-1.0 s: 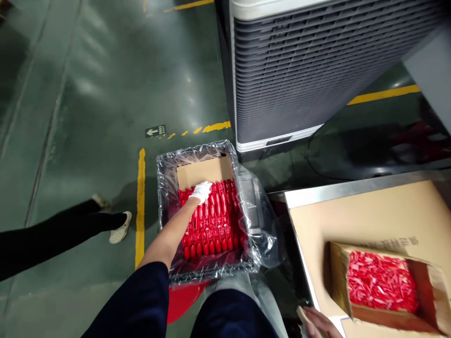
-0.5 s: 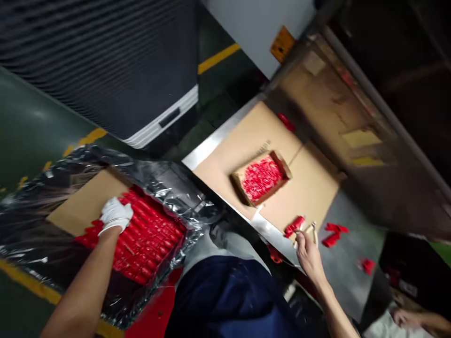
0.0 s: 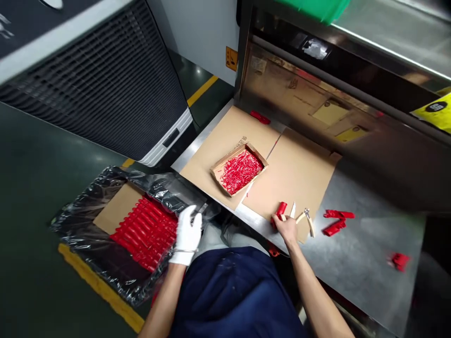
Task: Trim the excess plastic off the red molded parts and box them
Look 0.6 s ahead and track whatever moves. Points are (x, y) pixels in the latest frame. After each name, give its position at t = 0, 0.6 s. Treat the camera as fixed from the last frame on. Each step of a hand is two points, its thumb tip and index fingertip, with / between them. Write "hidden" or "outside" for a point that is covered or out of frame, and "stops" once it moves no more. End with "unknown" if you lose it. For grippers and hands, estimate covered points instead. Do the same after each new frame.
red molded plastic part: (262, 218) (254, 237)
left hand: (198, 213)/(195, 206) (252, 231)/(241, 236)

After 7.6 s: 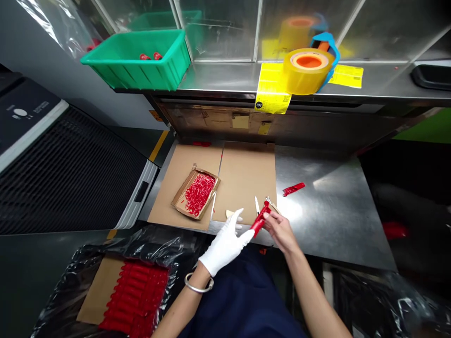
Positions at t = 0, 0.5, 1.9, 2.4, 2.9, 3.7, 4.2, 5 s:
red molded plastic part: (259, 222) (219, 227) (197, 256) (195, 256) (196, 253) (199, 245) (192, 228) (186, 207)
cutting nippers with cream handles: (271, 204) (270, 204) (210, 254) (207, 253) (205, 250) (205, 243) (198, 219) (219, 195)
left hand: (252, 231)/(245, 212) (222, 229)/(217, 221) (177, 220)/(177, 230) (185, 218)/(181, 238) (183, 216)/(177, 236) (191, 211)/(184, 228) (184, 196)/(179, 209) (182, 189)/(181, 194)
right hand: (264, 214)/(261, 215) (267, 209)/(274, 206) (202, 267)/(206, 247) (194, 266)/(208, 253) (194, 263)/(205, 246) (196, 252)/(204, 242) (190, 221)/(201, 218) (217, 197)/(223, 195)

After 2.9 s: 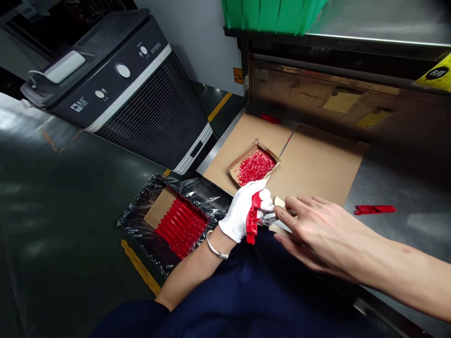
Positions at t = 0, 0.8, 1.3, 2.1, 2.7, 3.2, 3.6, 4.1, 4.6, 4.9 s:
red molded plastic part: (253, 218) (254, 212) (247, 192) (240, 172) (287, 179) (292, 185) stops
red molded plastic part: (374, 209) (374, 209) (374, 209) (374, 209) (374, 206) (313, 198) (287, 194) (269, 196) (267, 203) (265, 202)
cutting nippers with cream handles: (272, 221) (272, 212) (266, 182) (282, 171) (393, 199) (336, 188) (308, 182) (299, 203) (288, 210) (284, 209)
left hand: (266, 181)/(261, 197) (270, 180)/(262, 193) (259, 162)/(252, 172) (248, 155)/(246, 160) (298, 184)/(295, 179) (322, 177)/(324, 185) (294, 164)/(297, 176) (276, 165)/(285, 166) (284, 170)/(280, 175) (282, 170)/(274, 181)
right hand: (279, 230)/(284, 219) (278, 220)/(281, 214) (268, 188)/(274, 190) (282, 176)/(286, 177) (376, 189)/(381, 188) (321, 189)/(320, 184) (293, 187)/(288, 182) (303, 216)/(292, 193) (293, 216)/(291, 202) (288, 211)/(292, 203)

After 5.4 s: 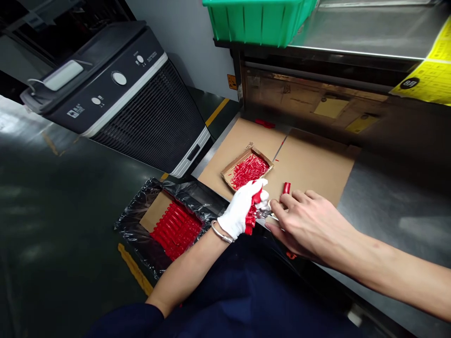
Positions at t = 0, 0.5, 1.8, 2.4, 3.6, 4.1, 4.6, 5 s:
red molded plastic part: (252, 209) (246, 205) (225, 171) (227, 170) (225, 166) (224, 162) (241, 166) (266, 172)
cutting nippers with cream handles: (268, 216) (260, 210) (236, 172) (239, 170) (237, 169) (239, 163) (322, 195) (328, 209)
left hand: (268, 180)/(263, 190) (261, 182)/(262, 188) (241, 161)/(241, 168) (240, 161)/(242, 165) (244, 162)/(244, 165) (236, 153)/(237, 160) unknown
right hand: (270, 220)/(280, 211) (264, 213)/(278, 211) (241, 188)/(250, 177) (243, 184)/(254, 182) (240, 181)/(251, 180) (243, 171)/(252, 175) (320, 197)/(327, 198) (299, 211)/(304, 211)

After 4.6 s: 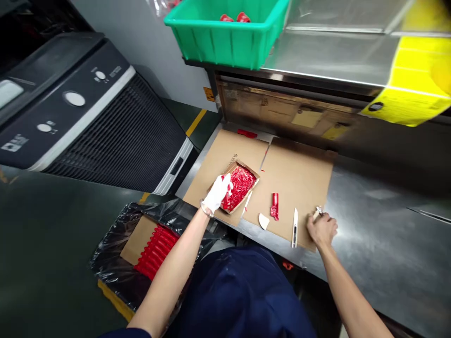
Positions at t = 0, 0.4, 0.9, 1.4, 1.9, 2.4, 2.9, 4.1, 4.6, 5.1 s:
red molded plastic part: (234, 209) (253, 222) (250, 246) (244, 250) (243, 245) (241, 239) (250, 245) (243, 249) (244, 254) (244, 246)
cutting nippers with cream handles: (317, 213) (323, 226) stops
silver utility knife: (295, 228) (312, 239) hidden hidden hidden hidden hidden outside (271, 313) (268, 284)
right hand: (314, 210)/(321, 210) (295, 225)/(300, 224) (304, 253)/(299, 244) (281, 260)/(278, 246) (276, 258)/(273, 247) (268, 262)/(266, 251) (256, 247)/(264, 252) (283, 258)/(275, 242) (278, 259)/(273, 244) (275, 258)/(271, 244)

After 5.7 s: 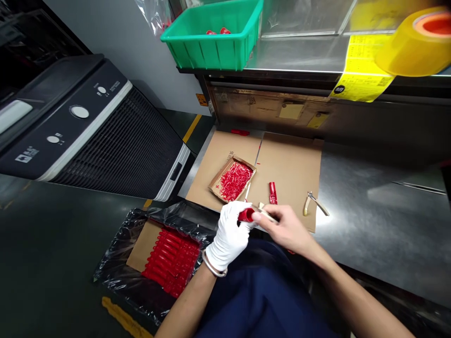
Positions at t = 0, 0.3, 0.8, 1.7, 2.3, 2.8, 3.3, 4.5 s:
red molded plastic part: (246, 216) (255, 226) (230, 225) (224, 231) (220, 235) (220, 241) (230, 241) (198, 262)
silver utility knife: (266, 215) (280, 219) (294, 201) (293, 210) stops
small cream wedge-shaped pad: (261, 206) (261, 206) (261, 206) (226, 227) (219, 229) (216, 255) (232, 231) (195, 260)
left hand: (250, 219)/(248, 208) (262, 231)/(258, 231) (228, 205)/(226, 199) (227, 203)/(227, 217) (220, 198)/(226, 209) (222, 202)/(223, 221) (230, 202)/(232, 219) (189, 217)/(193, 236)
right hand: (257, 214)/(267, 227) (269, 215)/(270, 225) (290, 203)/(295, 200) (239, 241)/(223, 227) (229, 253)/(209, 241) (231, 258)/(208, 249) (246, 257)/(224, 251) (211, 267)/(181, 264)

